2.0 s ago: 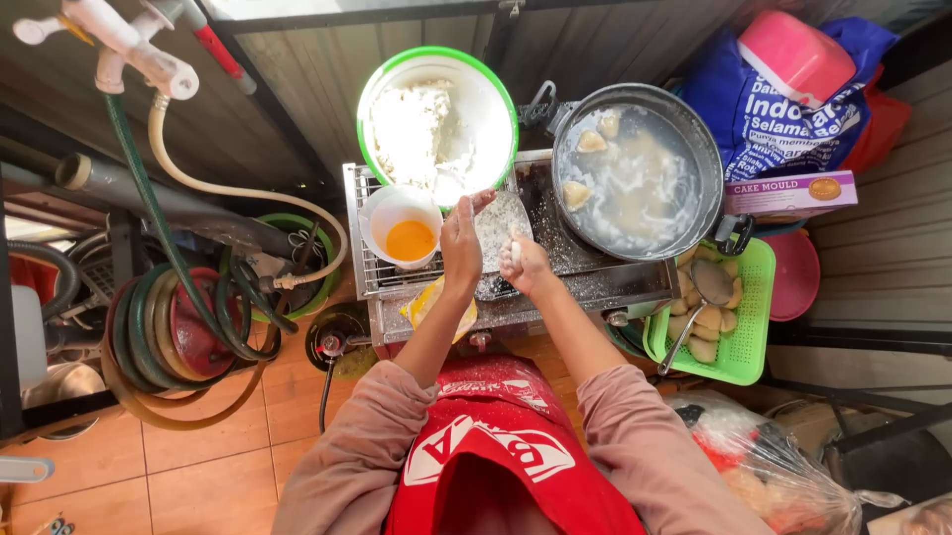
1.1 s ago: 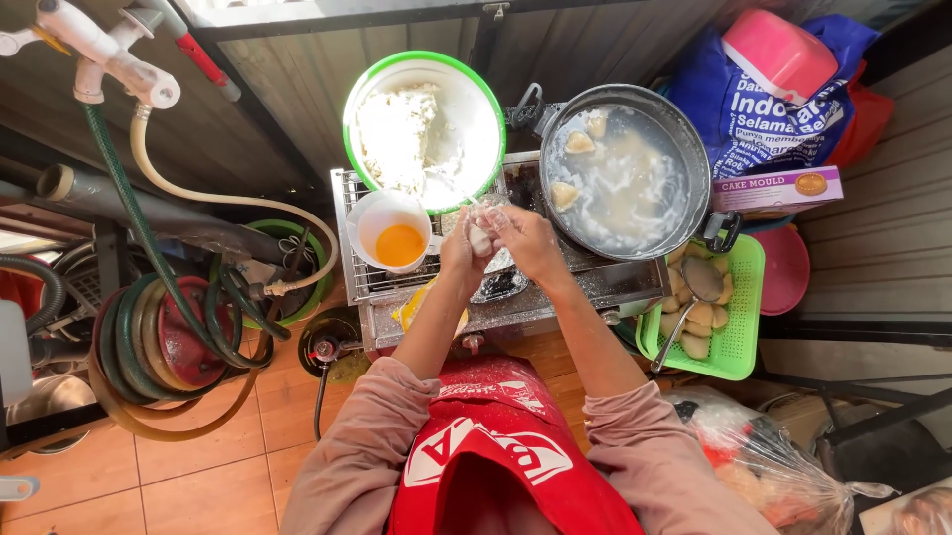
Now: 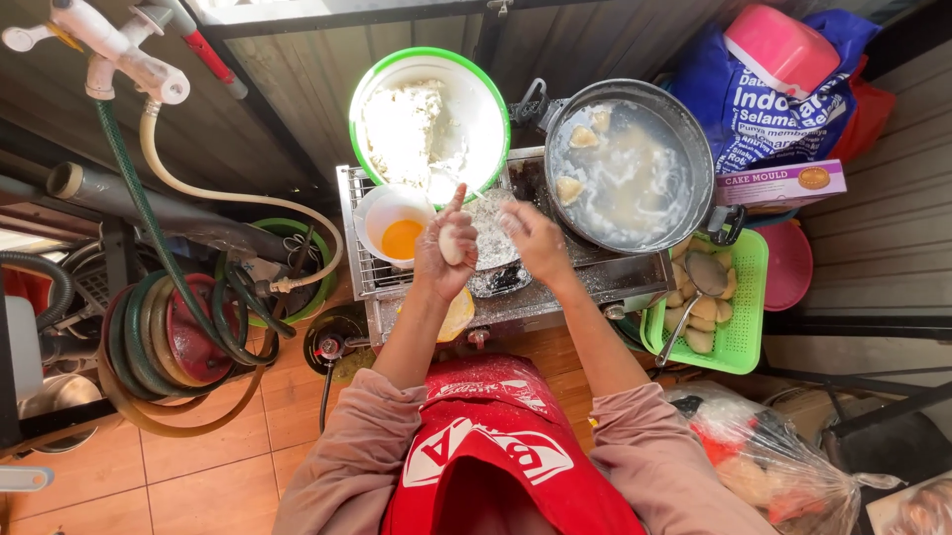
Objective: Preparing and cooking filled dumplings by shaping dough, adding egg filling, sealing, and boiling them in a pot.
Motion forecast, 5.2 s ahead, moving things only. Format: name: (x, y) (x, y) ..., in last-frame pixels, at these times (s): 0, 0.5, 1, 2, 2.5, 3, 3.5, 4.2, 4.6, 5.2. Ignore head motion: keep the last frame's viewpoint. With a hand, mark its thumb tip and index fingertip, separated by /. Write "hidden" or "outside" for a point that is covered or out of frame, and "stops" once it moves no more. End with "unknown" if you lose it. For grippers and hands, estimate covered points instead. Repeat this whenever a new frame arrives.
white dough dumpling: (451, 245) (363, 254) (363, 260) (435, 234) (468, 224) (474, 221) stops
left hand: (449, 212)/(462, 188) (338, 211)/(354, 198) (341, 217)/(361, 204) (419, 207)/(447, 194) (454, 194)/(482, 183) (464, 193)/(491, 183) (465, 196)/(489, 188) (460, 196)/(482, 199) (465, 191)/(487, 181) (460, 187)/(487, 179)
right hand: (504, 217)/(498, 206) (430, 325)/(423, 315) (433, 310)/(433, 303) (478, 227)/(471, 218) (478, 237)/(467, 215) (476, 227)/(464, 206) (482, 223)/(471, 211) (486, 216)/(461, 193) (484, 221)/(464, 206) (485, 223)/(459, 199)

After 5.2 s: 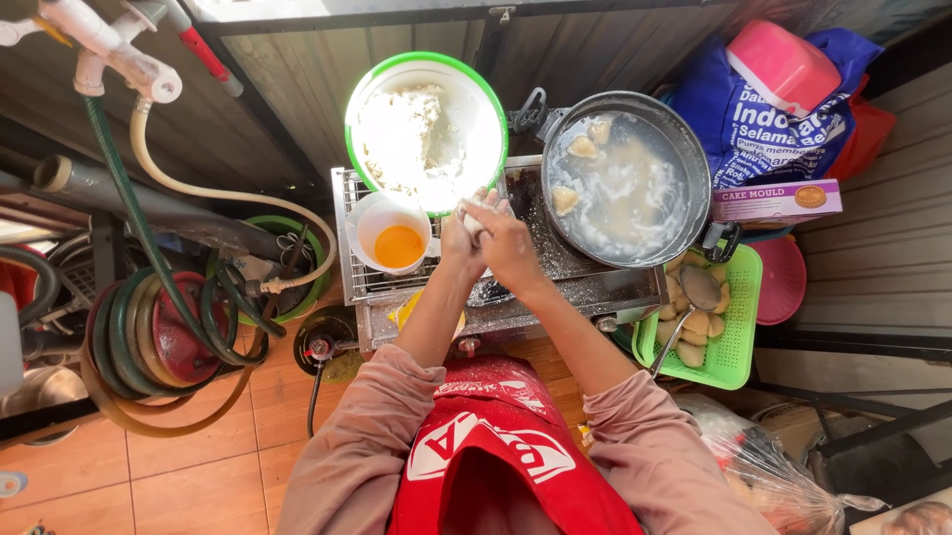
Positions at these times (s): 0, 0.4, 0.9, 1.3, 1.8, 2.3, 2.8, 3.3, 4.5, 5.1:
white dough dumpling: (473, 224) (474, 227) (475, 229) (479, 227) (473, 233) (469, 243) (455, 258) (374, 266) (420, 246) (492, 216)
left hand: (457, 194)/(485, 187) (472, 199)/(493, 192) (466, 199)/(492, 190) (464, 194)/(492, 188) (472, 205)/(492, 194) (471, 211)/(483, 203) (460, 229)/(464, 226) (363, 238)/(376, 222) (411, 219)/(426, 202) (470, 180)/(494, 174)
right hand: (481, 233)/(456, 208) (487, 234)/(464, 211) (487, 231)/(467, 215) (490, 229)/(461, 204) (480, 236)/(466, 218) (470, 246)/(461, 230) (452, 270)/(447, 246) (424, 317)/(425, 304) (454, 307)/(445, 297) (502, 215)/(488, 193)

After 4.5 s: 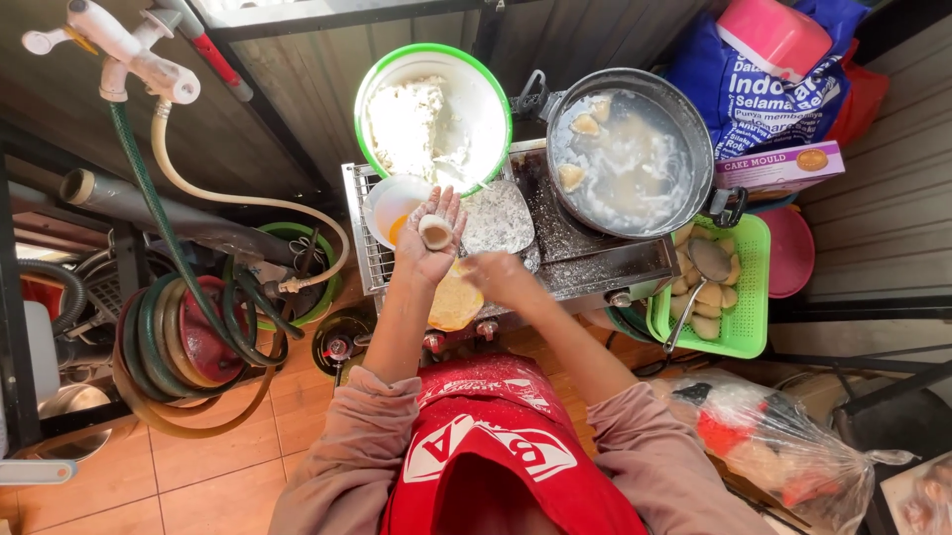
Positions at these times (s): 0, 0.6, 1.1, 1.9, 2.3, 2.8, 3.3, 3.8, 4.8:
white dough dumpling: (434, 232) (503, 194) (493, 200) (488, 211) (500, 202) (489, 212) (501, 202) (489, 216) (494, 214)
left hand: (424, 206)/(438, 188) (478, 163)/(501, 156) (481, 174)/(510, 164) (476, 182)/(506, 173) (471, 174)/(501, 168) (479, 183)/(506, 173) (482, 173)/(512, 162) (482, 187)/(506, 176) (480, 185)/(507, 177)
right hand: (471, 289)/(462, 280) (514, 190)/(499, 169) (509, 201)/(492, 184) (503, 210)/(483, 188) (507, 199)/(488, 177) (501, 210)/(477, 187) (508, 198)/(494, 176) (503, 216)/(481, 196) (507, 214)/(488, 193)

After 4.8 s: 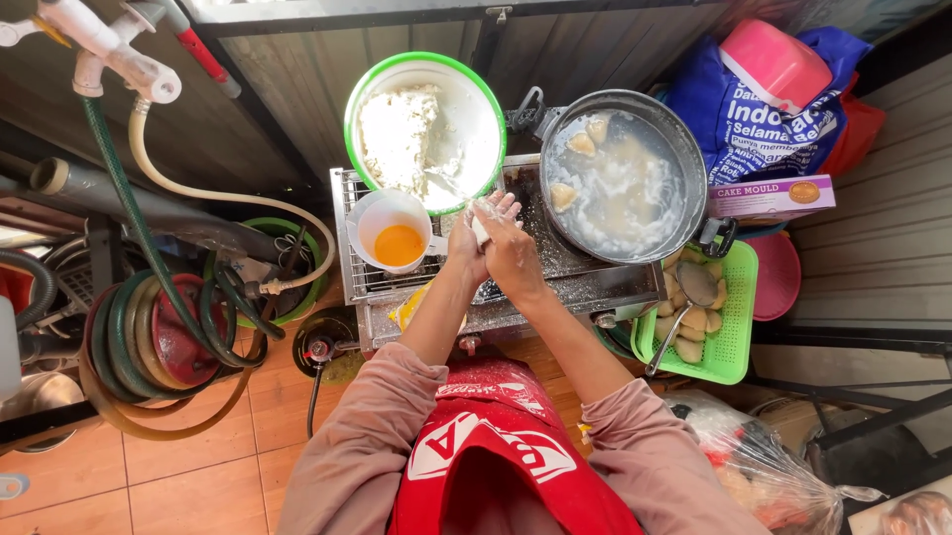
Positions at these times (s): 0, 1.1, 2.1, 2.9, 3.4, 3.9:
white dough dumpling: (479, 230) (481, 235) (480, 242) (498, 234) (389, 233) (302, 254)
left hand: (468, 198)/(496, 191) (474, 204)/(499, 196) (473, 205)/(498, 197) (518, 237)/(501, 222) (423, 226)/(409, 229) (344, 238)/(332, 246)
right hand: (491, 233)/(473, 211) (492, 237)/(469, 213) (494, 247)/(469, 223) (497, 231)/(490, 219) (438, 231)/(445, 210) (447, 234)/(439, 214)

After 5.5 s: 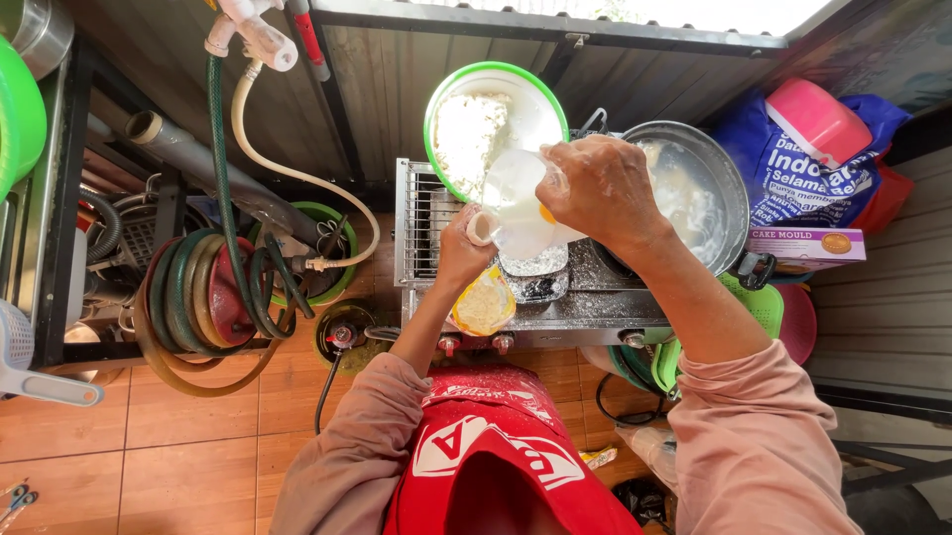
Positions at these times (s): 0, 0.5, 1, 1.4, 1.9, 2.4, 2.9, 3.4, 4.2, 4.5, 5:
white dough dumpling: (482, 227) (486, 229) (486, 228) (484, 227) (480, 227) (470, 216) (467, 211) (432, 213) (446, 226) (466, 233) (484, 241)
clear plastic measuring jug: (527, 202) (525, 204) (523, 204) (521, 203) (520, 203) (533, 190) (541, 185) (513, 194) (453, 206) stops
left hand: (506, 235)/(495, 220) (512, 236)/(500, 225) (512, 234)/(499, 226) (514, 233)/(500, 225) (514, 234)/(497, 224) (502, 223)/(485, 211) (499, 217)/(481, 207) (467, 216)/(450, 209) (484, 246)/(469, 230) (500, 259)/(494, 235) (517, 273)/(523, 219)
right hand: (543, 168)/(548, 156) (546, 173)/(546, 159) (542, 175)/(546, 163) (539, 173)/(545, 164) (539, 170)/(544, 161) (569, 158)/(566, 140) (589, 158)/(576, 141) (555, 176)/(541, 168) (481, 226)/(492, 205) (510, 199)/(509, 170) (493, 252)/(480, 222)

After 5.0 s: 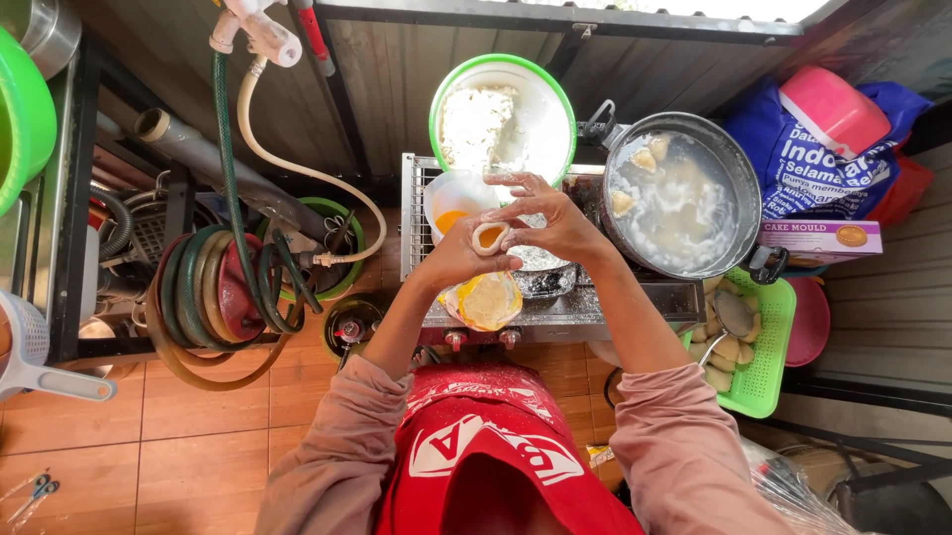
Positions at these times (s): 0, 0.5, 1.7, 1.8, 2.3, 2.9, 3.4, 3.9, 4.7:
white dough dumpling: (489, 236) (489, 241) (496, 245) (498, 246) (521, 248) (562, 236) (598, 224) (623, 224) (683, 210)
left hand: (523, 269)/(529, 214) (531, 267)/(517, 244) (528, 270)/(537, 234) (530, 272)/(532, 244) (547, 276)/(549, 252) (585, 270)/(582, 246) (627, 249)/(627, 224) (641, 233)/(638, 206) (659, 232)/(646, 171)
right hand: (499, 247)/(486, 218) (500, 241)/(496, 228) (494, 262)/(484, 231) (499, 256)/(492, 234) (509, 259)/(505, 242) (573, 238)/(570, 208) (657, 194)/(631, 176) (639, 207)/(608, 219) (672, 217)/(679, 203)

